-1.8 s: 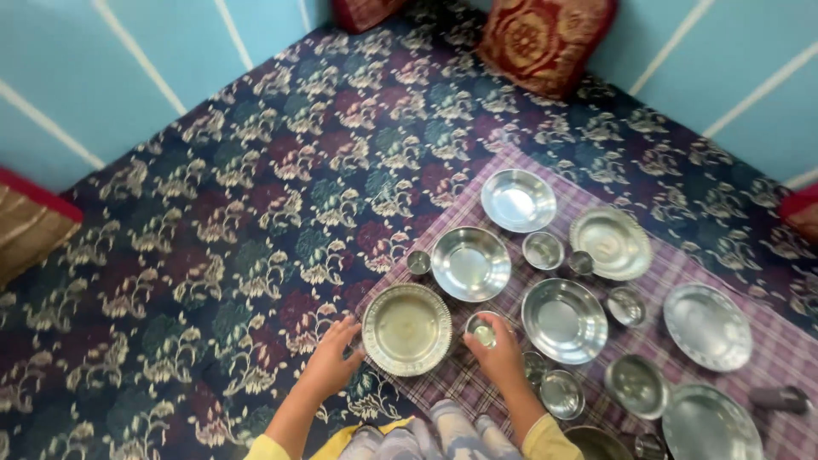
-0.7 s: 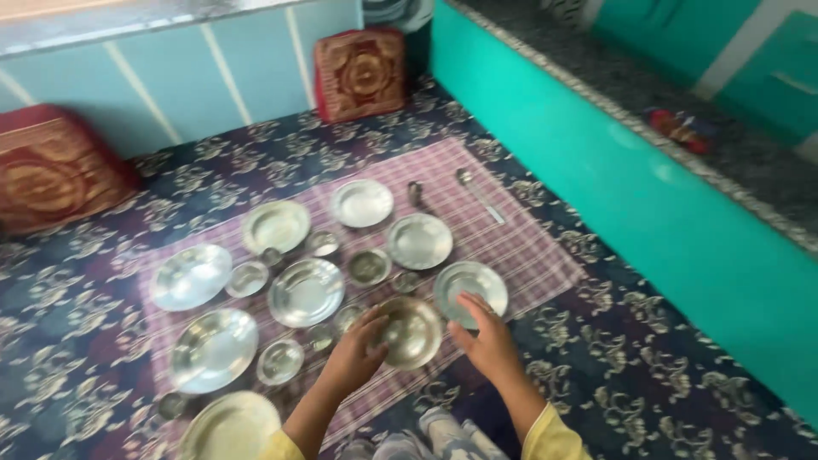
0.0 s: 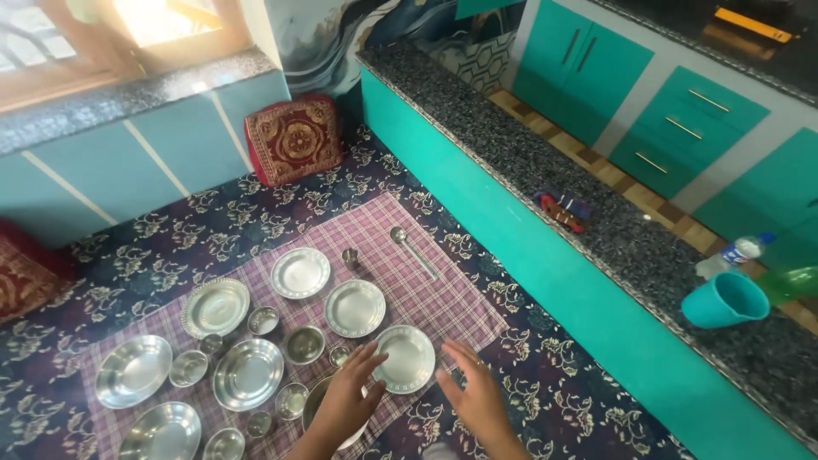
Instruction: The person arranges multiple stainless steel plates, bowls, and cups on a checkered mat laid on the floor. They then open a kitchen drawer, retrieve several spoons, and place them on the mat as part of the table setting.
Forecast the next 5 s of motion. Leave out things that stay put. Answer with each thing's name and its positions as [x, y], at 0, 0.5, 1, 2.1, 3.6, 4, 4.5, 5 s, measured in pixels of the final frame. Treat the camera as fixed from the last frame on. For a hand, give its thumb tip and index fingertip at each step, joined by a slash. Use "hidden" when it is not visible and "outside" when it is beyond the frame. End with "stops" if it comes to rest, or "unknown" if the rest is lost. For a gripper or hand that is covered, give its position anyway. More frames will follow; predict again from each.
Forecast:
left hand: [383, 387]/[384, 358] [407, 456]/[415, 410] outside outside outside outside outside outside
right hand: [439, 372]/[446, 346] [488, 455]/[504, 412] outside unknown

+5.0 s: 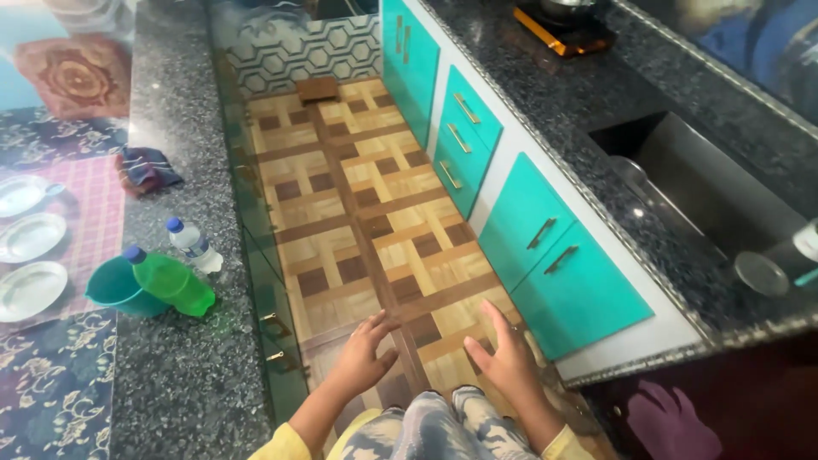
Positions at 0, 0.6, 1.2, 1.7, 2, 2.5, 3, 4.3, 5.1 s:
teal kitchen drawer with gold handle: [470, 110] [470, 110] [470, 110] [470, 110] [470, 110] [490, 114] [491, 119] [472, 100] [465, 98]
left hand: [395, 354]/[396, 323] [382, 237]/[384, 216] [419, 152]/[418, 136] [432, 123]/[430, 106] [432, 101]/[430, 89] [429, 89]/[429, 78] [429, 92]/[429, 84] [435, 123]/[435, 117] [426, 142]/[428, 136]
right hand: [469, 343]/[488, 304] [453, 228]/[466, 201] [485, 133]/[493, 122] [491, 118]/[499, 111] [492, 130]/[495, 123] [491, 138]/[488, 137] [482, 145]/[481, 146] [452, 147]/[445, 147] [437, 151]/[436, 149]

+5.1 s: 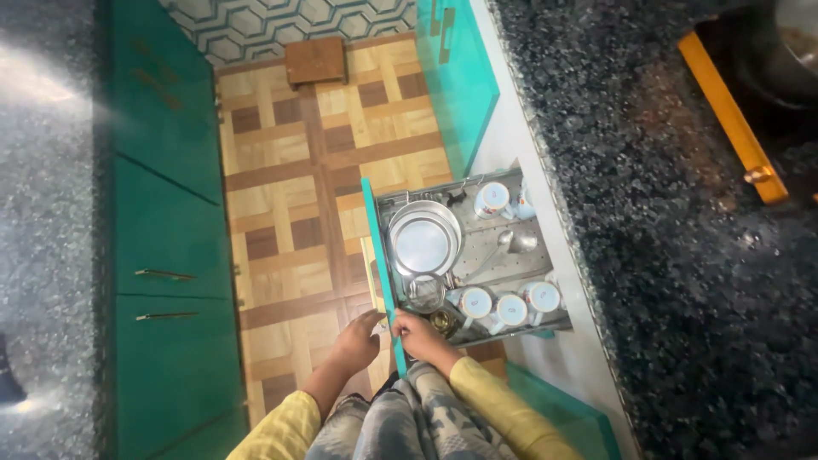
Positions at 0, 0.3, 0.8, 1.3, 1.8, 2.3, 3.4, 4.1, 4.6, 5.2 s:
stack of steel plates: [423, 239] [423, 239] [423, 239] [423, 239] [423, 239] [426, 256] [467, 255] stops
large steel serving spoon: [502, 245] [502, 245] [502, 245] [509, 244] [415, 235] [363, 225] [333, 217] [317, 195] [303, 183] [307, 190]
small steel ladle: hidden hidden hidden hidden hidden hidden [414, 243] [433, 245] [408, 248] [376, 240]
left hand: [373, 338]/[384, 314] [372, 345]/[380, 318] [361, 348]/[368, 322] [365, 303]/[379, 282] [415, 306]/[422, 303] [378, 308]/[386, 306] [367, 297]/[375, 297] [366, 294]/[373, 294] [377, 277]/[379, 274] [364, 276]/[366, 278]
right hand: [402, 336]/[398, 335] [433, 294]/[435, 293] [507, 286]/[513, 282] [515, 272]/[515, 281] [437, 284]/[437, 282] [467, 278]/[473, 277] [478, 268]/[483, 263] [432, 258]/[435, 258] [418, 249]/[421, 249] [422, 263]/[429, 262]

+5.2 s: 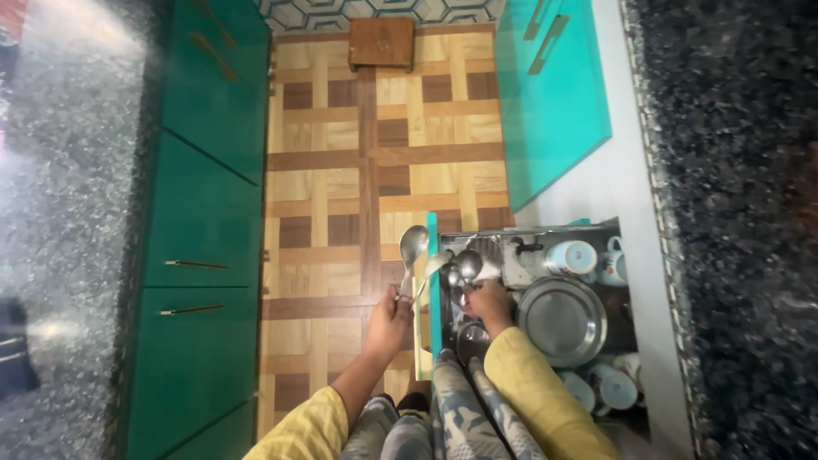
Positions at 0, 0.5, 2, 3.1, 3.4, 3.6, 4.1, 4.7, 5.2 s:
large steel serving spoon: [412, 253] [410, 248] [369, 283] [370, 278] [388, 265] [411, 259] [380, 276] [379, 283] [373, 271]
small steel ladle: [433, 268] [406, 259] [365, 288] [366, 281] [385, 268] [409, 263] [377, 279] [375, 279] [369, 262]
shiny round steel serving spoon: [467, 268] [488, 275] [380, 267] [378, 266] [389, 261] [424, 258] [386, 270] [382, 255] [380, 225]
steel rice server with toothed edge: [486, 262] [486, 262] [486, 262] [473, 265] [467, 260] [451, 259] [400, 294] [386, 277] [380, 249]
steel tea strainer: [472, 340] hidden [462, 330] [462, 322] stops
left hand: [406, 298]/[407, 300] [411, 297]/[410, 302] [387, 316]/[388, 318] [393, 305]/[395, 313] [419, 288]/[420, 297] [435, 286]/[440, 291] [407, 304]/[409, 303] [403, 317]/[398, 312] [394, 306]/[390, 300]
right hand: [465, 285]/[470, 283] [470, 290]/[480, 290] [482, 321]/[481, 313] [482, 281]/[480, 284] [476, 287]/[472, 286] [459, 298]/[453, 293] [423, 325]/[415, 328] [457, 279]/[462, 277] [455, 267]/[469, 267]

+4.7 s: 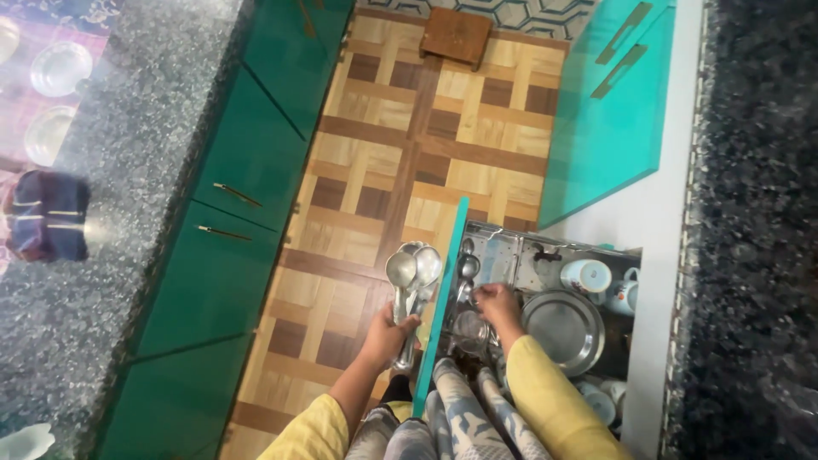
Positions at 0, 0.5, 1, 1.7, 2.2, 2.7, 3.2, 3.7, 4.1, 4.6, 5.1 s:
teal kitchen drawer with gold handle: [530, 325] [530, 325] [530, 325] [530, 325] [530, 325] [530, 325] [531, 299] [533, 300] [528, 301] [550, 310] [576, 307]
large steel serving spoon: [401, 277] [398, 264] [413, 259] [444, 272] [437, 272] [396, 279] [353, 301] [340, 310] [340, 311] [348, 312] [379, 314]
small steel ladle: [401, 277] [398, 264] [413, 259] [444, 272] [437, 272] [396, 279] [353, 301] [340, 310] [340, 311] [348, 312] [379, 314]
shiny round steel serving spoon: [426, 271] [424, 260] [440, 258] [472, 270] [462, 269] [417, 272] [375, 293] [360, 297] [362, 298] [370, 300] [403, 303]
steel rice server with toothed edge: [419, 287] [415, 274] [428, 271] [461, 289] [460, 283] [417, 290] [377, 305] [364, 313] [366, 313] [373, 313] [405, 315]
oval steel spoon: [468, 271] [478, 275] [504, 271] [495, 318] [480, 331] [443, 330] [401, 343] [388, 350] [388, 352] [397, 356] [432, 367]
left hand: [417, 317]/[412, 310] [410, 304]/[408, 297] [421, 305]/[417, 283] [443, 324]/[444, 319] [442, 329]/[453, 313] [416, 331]/[421, 315] [376, 352]/[378, 336] [363, 357]/[364, 341] [364, 360]/[366, 345] [372, 360]/[375, 348] [400, 365]/[401, 346]
right hand: [475, 289]/[480, 288] [475, 277]/[489, 280] [504, 271]/[511, 274] [493, 298]/[492, 299] [483, 303]/[476, 301] [461, 343]/[455, 334] [418, 385]/[416, 361] [420, 371]/[421, 350] [418, 369]/[421, 356] [455, 385]/[457, 370] [541, 395]/[547, 375]

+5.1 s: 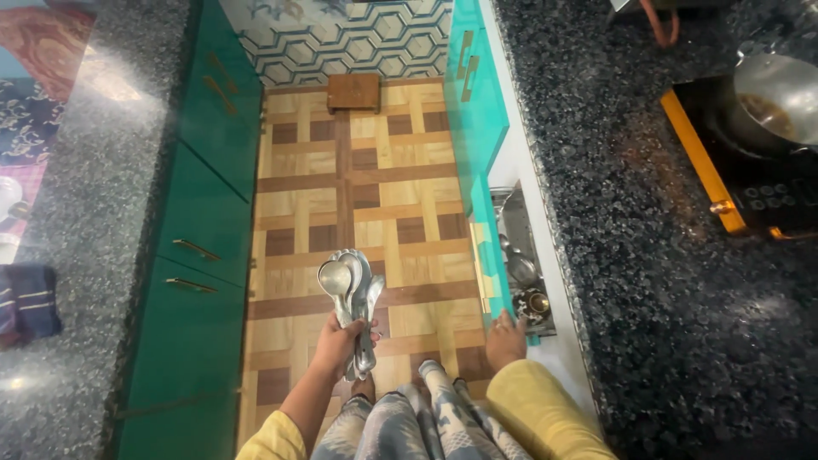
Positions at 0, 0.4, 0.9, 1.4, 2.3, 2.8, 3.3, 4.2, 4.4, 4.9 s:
teal kitchen drawer with gold handle: [504, 262] [521, 252] [527, 268] [527, 268] [527, 268] hidden hidden hidden hidden hidden
large steel serving spoon: [336, 286] [341, 285] [325, 288] [262, 332] outside outside outside outside outside outside
small steel ladle: [336, 286] [341, 285] [325, 288] [262, 332] outside outside outside outside outside outside
shiny round steel serving spoon: [353, 273] [357, 272] [344, 273] [282, 315] outside outside hidden hidden hidden hidden
steel rice server with toothed edge: [359, 287] [364, 286] [351, 288] [289, 325] outside outside outside outside outside outside
oval steel spoon: [374, 293] [380, 291] [369, 291] [325, 321] outside outside outside outside outside outside
left hand: [362, 322]/[360, 309] [367, 322]/[366, 310] [357, 325]/[355, 311] [299, 377]/[299, 352] outside outside outside outside outside outside
right hand: [494, 335]/[495, 320] [524, 330]/[526, 318] [391, 290]/[386, 292] [310, 341]/[310, 349] outside outside outside outside outside outside

